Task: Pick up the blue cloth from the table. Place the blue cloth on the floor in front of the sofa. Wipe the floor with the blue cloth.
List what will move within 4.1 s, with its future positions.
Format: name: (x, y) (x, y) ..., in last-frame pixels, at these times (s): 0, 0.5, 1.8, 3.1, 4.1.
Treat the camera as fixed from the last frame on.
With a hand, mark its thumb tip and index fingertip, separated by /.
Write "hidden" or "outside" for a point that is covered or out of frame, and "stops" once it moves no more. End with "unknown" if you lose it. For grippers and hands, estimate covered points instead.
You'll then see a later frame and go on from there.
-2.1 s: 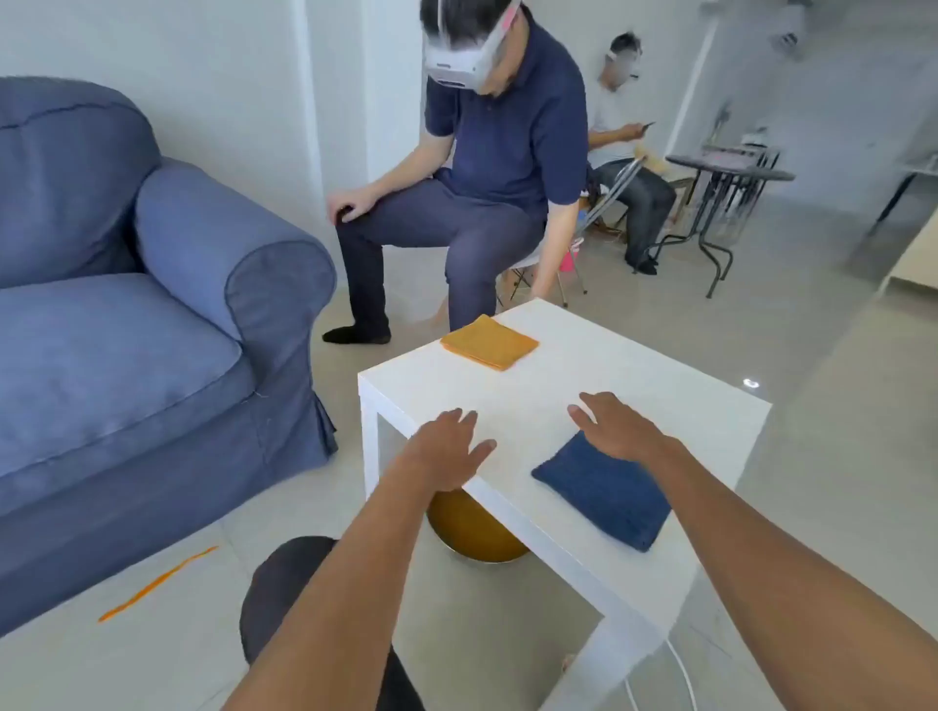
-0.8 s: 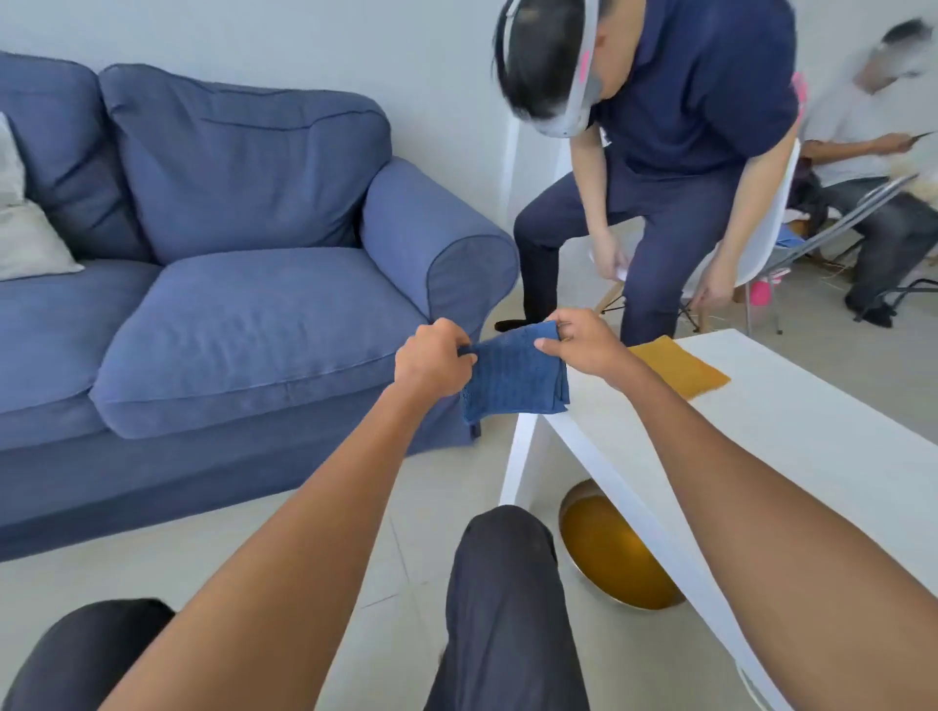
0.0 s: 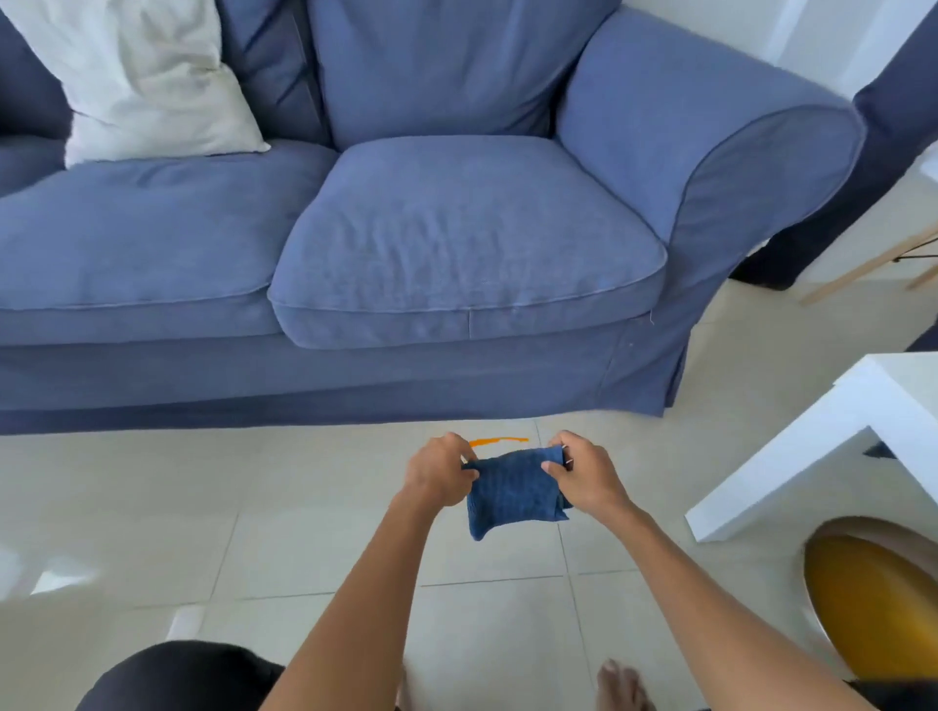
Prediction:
blue folded cloth: (516, 490) (523, 481) (519, 448) (499, 452) (476, 455)
left hand: (469, 467)/(473, 461) (492, 454)/(492, 451) (435, 482)/(403, 444) (433, 481)/(399, 447) (414, 488)/(380, 455)
right hand: (548, 465)/(553, 464) (549, 451)/(550, 451) (493, 447)/(501, 422) (471, 458)/(477, 432) (447, 462)/(453, 435)

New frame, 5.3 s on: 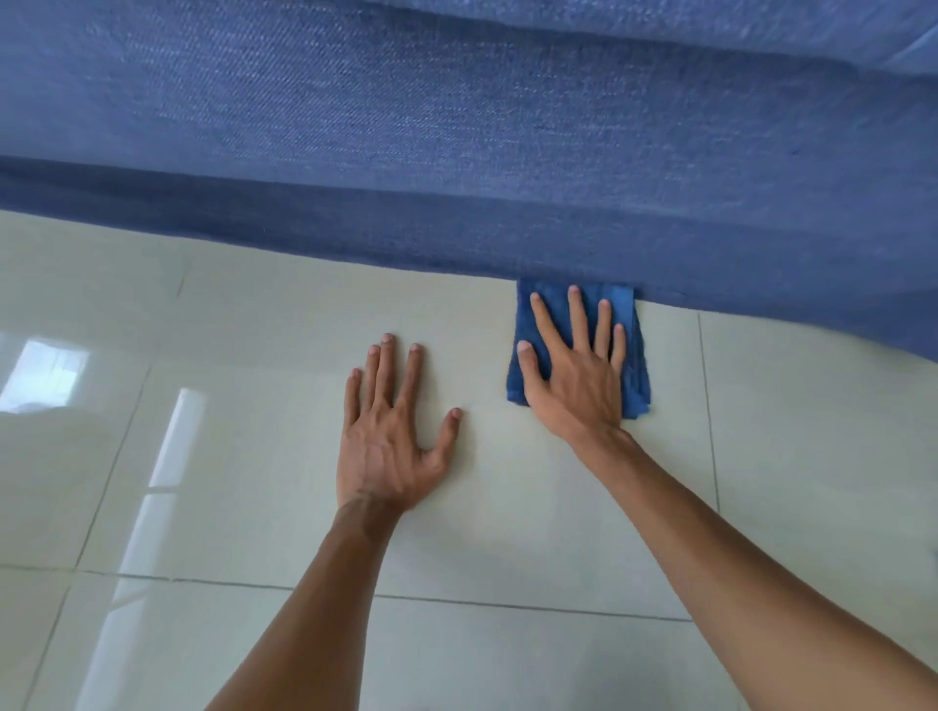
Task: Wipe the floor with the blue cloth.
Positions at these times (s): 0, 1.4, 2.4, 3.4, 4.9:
blue folded cloth: (579, 346) (564, 351) (582, 356) (605, 364) (624, 363)
right hand: (527, 348)/(543, 302) (503, 355)/(516, 306) (530, 348)/(543, 303) (558, 359)/(570, 312) (574, 354)/(598, 309)

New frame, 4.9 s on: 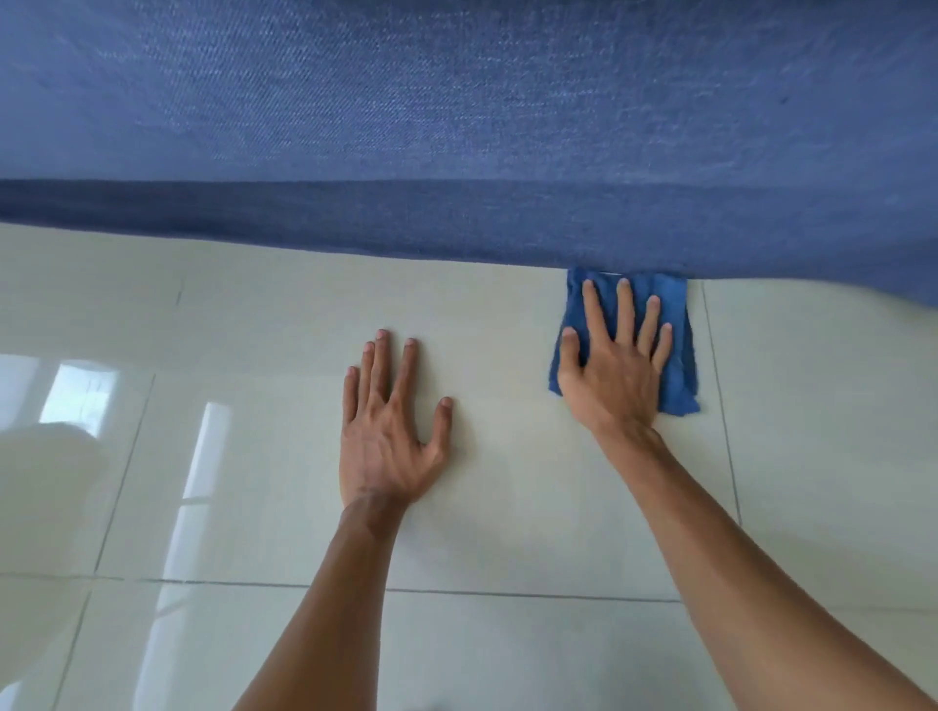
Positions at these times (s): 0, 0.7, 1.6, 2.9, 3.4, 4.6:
blue folded cloth: (626, 340) (607, 351) (628, 356) (660, 338) (657, 357) (636, 410)
left hand: (441, 399)/(404, 340) (433, 396)/(404, 337) (468, 405)/(400, 331) (484, 375)/(429, 315) stops
right hand: (573, 334)/(596, 287) (554, 360)/(562, 310) (565, 370)/(583, 316) (612, 324)/(628, 281) (631, 352)/(618, 310) (580, 398)/(582, 345)

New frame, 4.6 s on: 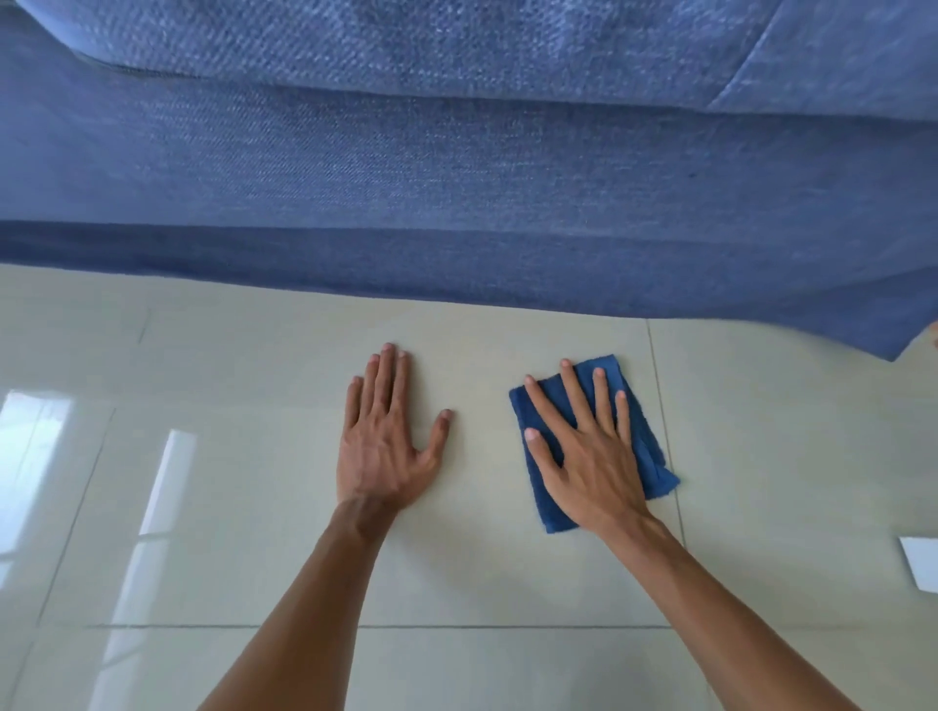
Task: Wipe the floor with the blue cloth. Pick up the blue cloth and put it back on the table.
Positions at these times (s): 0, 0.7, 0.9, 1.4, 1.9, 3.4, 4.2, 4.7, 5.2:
blue folded cloth: (589, 443) (522, 405) (547, 394) (517, 389) (529, 442) (523, 429) hidden hidden hidden
left hand: (443, 408)/(399, 351) (411, 426)/(389, 368) (411, 426)/(387, 367) (407, 427)/(381, 369) (410, 428)/(382, 368) (476, 373)/(464, 365) unknown
right hand: (537, 432)/(539, 381) (467, 402)/(469, 351) (496, 373)/(504, 329) (463, 382)/(465, 336) (477, 447)/(472, 395) (550, 366)/(545, 351) unknown

